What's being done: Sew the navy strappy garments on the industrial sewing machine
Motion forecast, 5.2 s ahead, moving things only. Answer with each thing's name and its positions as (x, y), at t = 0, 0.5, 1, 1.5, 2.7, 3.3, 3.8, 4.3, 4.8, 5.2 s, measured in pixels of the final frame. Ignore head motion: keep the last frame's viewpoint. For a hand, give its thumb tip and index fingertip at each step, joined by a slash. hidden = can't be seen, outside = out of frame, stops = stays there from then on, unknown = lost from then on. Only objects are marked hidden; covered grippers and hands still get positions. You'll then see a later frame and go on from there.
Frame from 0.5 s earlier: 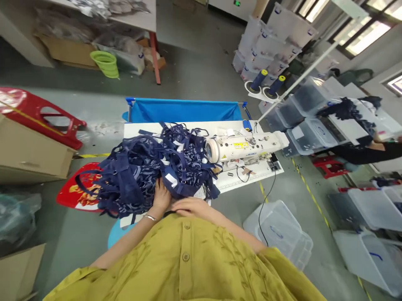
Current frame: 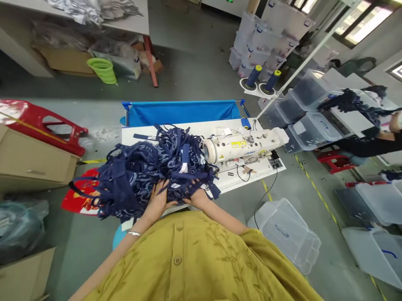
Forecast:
bundle of navy strappy garments: (154, 171) (157, 176) (156, 175) (154, 171) (162, 176) (153, 180) (157, 180) stops
left hand: (174, 198)/(168, 182) (173, 203)/(182, 191) (163, 191)/(166, 180) (167, 192)/(165, 195) (139, 158)/(140, 156) (153, 214)/(166, 198) (153, 221)/(161, 204) (162, 207)/(162, 198) (172, 207)/(167, 192) (158, 208)/(156, 208)
right hand: (184, 201)/(182, 187) (228, 179)/(225, 177) (228, 176)/(226, 175) (230, 179)/(230, 178) (228, 174)/(227, 175) (174, 169)/(173, 172) (212, 195)/(201, 192) (231, 172)/(230, 176) (178, 194)/(170, 190) (211, 184)/(202, 183)

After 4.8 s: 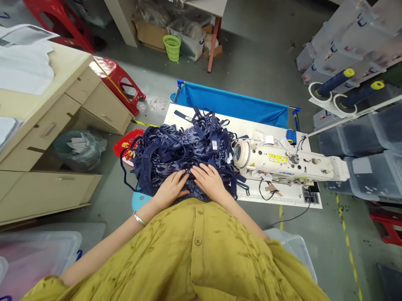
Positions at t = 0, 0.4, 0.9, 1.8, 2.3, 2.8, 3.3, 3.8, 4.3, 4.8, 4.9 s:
left hand: (188, 191)/(188, 175) (175, 186)/(174, 184) (187, 191)/(183, 188) (195, 192)/(192, 183) (196, 197)/(194, 199) (191, 193)/(193, 190) (191, 194)/(192, 189) (192, 195)/(189, 201) (194, 193)/(194, 192) (195, 197)/(197, 188) (194, 198)/(195, 192)
right hand: (198, 183)/(192, 175) (229, 186)/(221, 181) (252, 181)/(250, 179) (252, 190)/(252, 189) (205, 183)/(198, 179) (246, 190)/(243, 186) (246, 193)/(247, 193) (247, 196)/(244, 194) (255, 204)/(249, 198) (207, 179)/(204, 178) (197, 182)/(194, 181)

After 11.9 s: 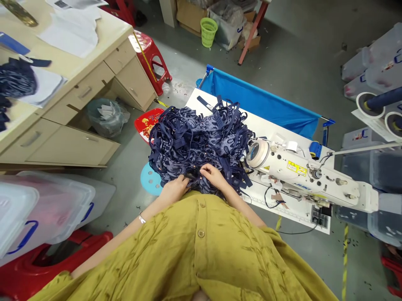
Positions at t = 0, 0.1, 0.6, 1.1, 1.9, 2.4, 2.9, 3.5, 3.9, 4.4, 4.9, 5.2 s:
left hand: (188, 186)/(186, 184) (187, 186)/(187, 185) (183, 186)/(188, 185) (184, 187)/(188, 186) (186, 187)/(186, 190) (193, 182)/(194, 172) (194, 185)/(199, 177) (196, 185)/(201, 179) (196, 185)/(205, 180) (195, 186)/(204, 181) (195, 181)/(199, 182) (196, 182)/(198, 182)
right hand: (201, 171)/(201, 172) (199, 173)/(199, 174) (202, 172)/(202, 173) (205, 161)/(203, 161) (211, 158)/(209, 159) (210, 165)/(210, 166) (212, 171)/(210, 172) (213, 173)/(211, 172) (215, 177)/(213, 177) (210, 177)/(207, 178) (214, 169)/(212, 168) (211, 171)/(210, 172)

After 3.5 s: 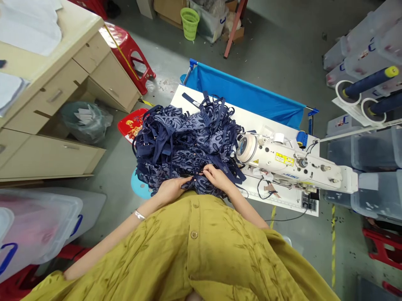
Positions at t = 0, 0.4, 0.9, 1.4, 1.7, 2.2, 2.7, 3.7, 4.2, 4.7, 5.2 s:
left hand: (187, 186)/(193, 180) (187, 186)/(197, 180) (186, 187)/(196, 181) (186, 183)/(190, 183) (187, 183)/(190, 183) (185, 182)/(188, 174) (186, 183)/(189, 180) (185, 182)/(187, 182) (182, 181)/(183, 167) (180, 182)/(182, 181) (181, 182)/(179, 179)
right hand: (204, 172)/(201, 172) (206, 176)/(204, 176) (201, 177)/(198, 178) (204, 168)/(202, 168) (202, 171)/(200, 171) (201, 156)/(199, 156) (200, 170)/(199, 171) (189, 165)/(189, 167) (193, 161)/(192, 162) (187, 167)/(187, 169) (193, 160)/(192, 161)

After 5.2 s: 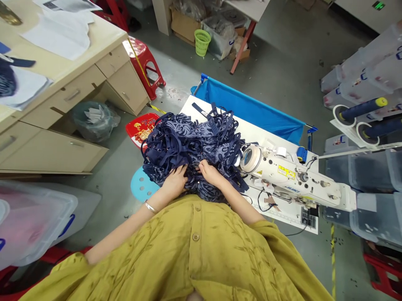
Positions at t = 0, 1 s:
left hand: (186, 187)/(185, 184) (180, 191)/(174, 176)

